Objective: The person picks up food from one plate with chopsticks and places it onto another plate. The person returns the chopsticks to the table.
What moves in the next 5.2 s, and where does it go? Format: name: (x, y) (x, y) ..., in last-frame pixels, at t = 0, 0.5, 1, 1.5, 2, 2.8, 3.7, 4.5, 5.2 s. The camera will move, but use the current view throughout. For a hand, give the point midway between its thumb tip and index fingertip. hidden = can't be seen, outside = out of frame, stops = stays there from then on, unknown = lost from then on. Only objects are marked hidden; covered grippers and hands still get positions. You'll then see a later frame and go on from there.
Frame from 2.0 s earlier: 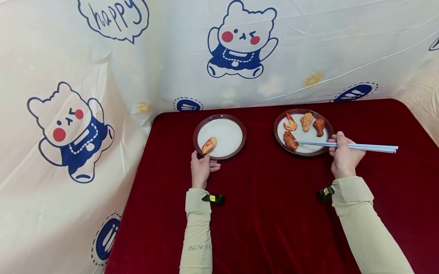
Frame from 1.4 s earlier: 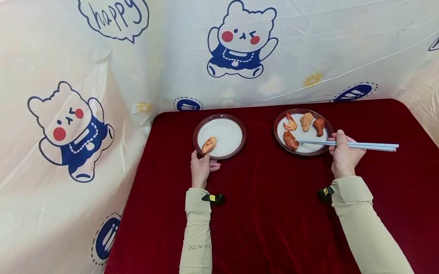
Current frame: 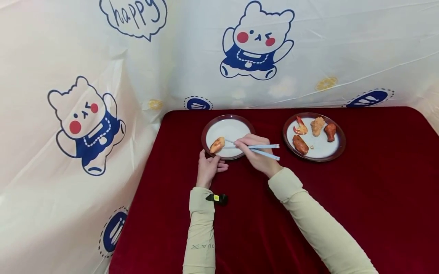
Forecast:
light blue chopsticks: (250, 148) (234, 148) (232, 138) (259, 129) (264, 133) (268, 138) (278, 136) (320, 136) (370, 147)
golden grilled chicken wing: (217, 145) (217, 145) (216, 144) (230, 143) (232, 144) (233, 144) (238, 137) (273, 128) (316, 131)
right hand: (229, 144) (213, 148) (212, 135) (242, 121) (251, 123) (258, 128) (268, 125) (311, 123) (361, 132)

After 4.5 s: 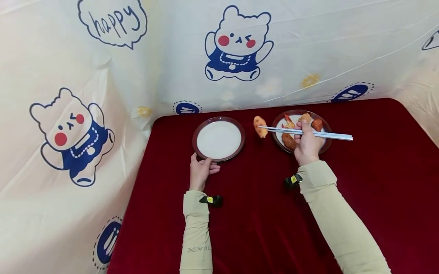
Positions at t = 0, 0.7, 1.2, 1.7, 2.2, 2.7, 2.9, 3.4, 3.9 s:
light blue chopsticks: (305, 132) (352, 140) (360, 143) (358, 146) (357, 144) (358, 143) (357, 143) (356, 144) (364, 144)
golden grilled chicken wing: (261, 127) (302, 127) (307, 131) (306, 140) stops
right hand: (296, 120) (343, 125) (352, 129) (345, 132) (343, 129) (343, 127) (342, 128) (341, 128) (349, 127)

